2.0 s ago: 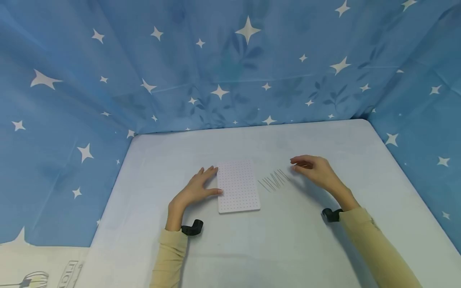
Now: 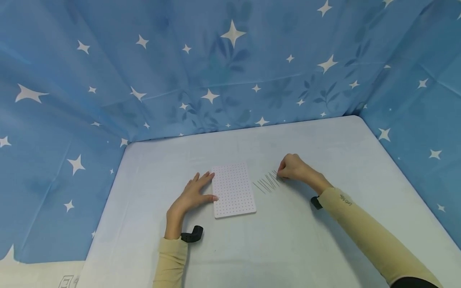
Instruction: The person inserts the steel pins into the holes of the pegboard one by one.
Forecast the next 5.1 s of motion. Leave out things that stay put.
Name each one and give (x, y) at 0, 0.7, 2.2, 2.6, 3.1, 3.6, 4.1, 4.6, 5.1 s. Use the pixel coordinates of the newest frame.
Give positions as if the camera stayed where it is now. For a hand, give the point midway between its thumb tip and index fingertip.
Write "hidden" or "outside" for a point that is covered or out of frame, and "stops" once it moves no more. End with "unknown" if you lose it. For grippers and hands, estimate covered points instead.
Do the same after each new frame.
thin steel pin: (277, 175) (277, 174) (263, 169) (255, 169) (247, 169) (242, 171) (235, 170) stops
right hand: (283, 175) (283, 174) (267, 167) (259, 167) (252, 166) (247, 168) (240, 168) (239, 168) (237, 171)

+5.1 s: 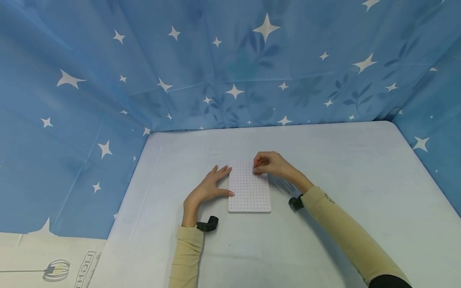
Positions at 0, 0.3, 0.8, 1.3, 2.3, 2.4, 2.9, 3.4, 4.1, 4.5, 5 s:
right hand: (258, 169) (258, 171) (258, 172) (260, 172) (273, 172) (276, 171) (288, 173) (296, 175) (301, 177) stops

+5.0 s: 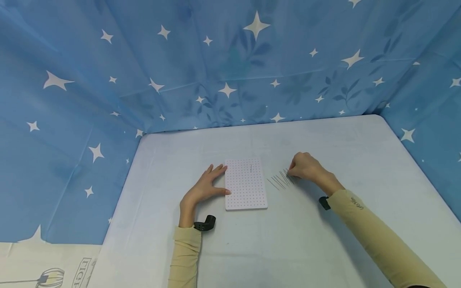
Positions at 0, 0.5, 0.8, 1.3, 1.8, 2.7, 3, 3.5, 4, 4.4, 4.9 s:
thin steel pin: (287, 174) (288, 173) (288, 172) (285, 170) (281, 168) (268, 169) (266, 169) (260, 169) (255, 169) (253, 169) (251, 170)
right hand: (295, 174) (295, 175) (294, 173) (292, 171) (287, 169) (274, 168) (271, 168) (265, 167) (261, 167) (258, 168) (256, 169)

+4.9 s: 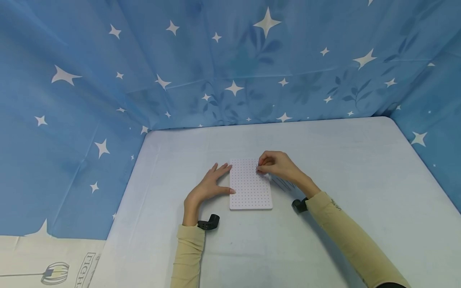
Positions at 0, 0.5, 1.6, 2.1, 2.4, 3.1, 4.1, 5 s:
right hand: (262, 169) (260, 171) (266, 171) (274, 169) (280, 169) (291, 170) (297, 174) (297, 175)

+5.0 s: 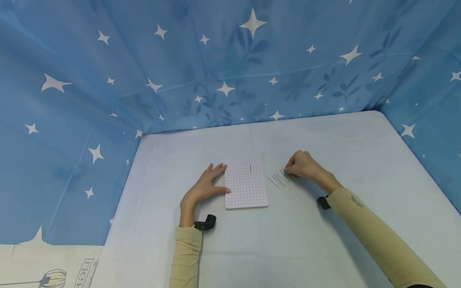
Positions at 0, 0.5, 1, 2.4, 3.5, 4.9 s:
thin steel pin: (285, 172) (283, 172) (284, 172) (271, 170) (257, 171) (250, 173)
right hand: (291, 172) (289, 173) (290, 174) (276, 171) (263, 170) (255, 173)

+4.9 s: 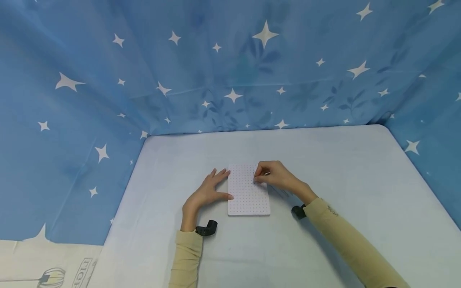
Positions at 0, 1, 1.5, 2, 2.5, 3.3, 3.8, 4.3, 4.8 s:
right hand: (259, 180) (268, 179) (282, 178) (288, 179) (291, 180) (292, 181) (292, 181) (293, 182) (295, 185)

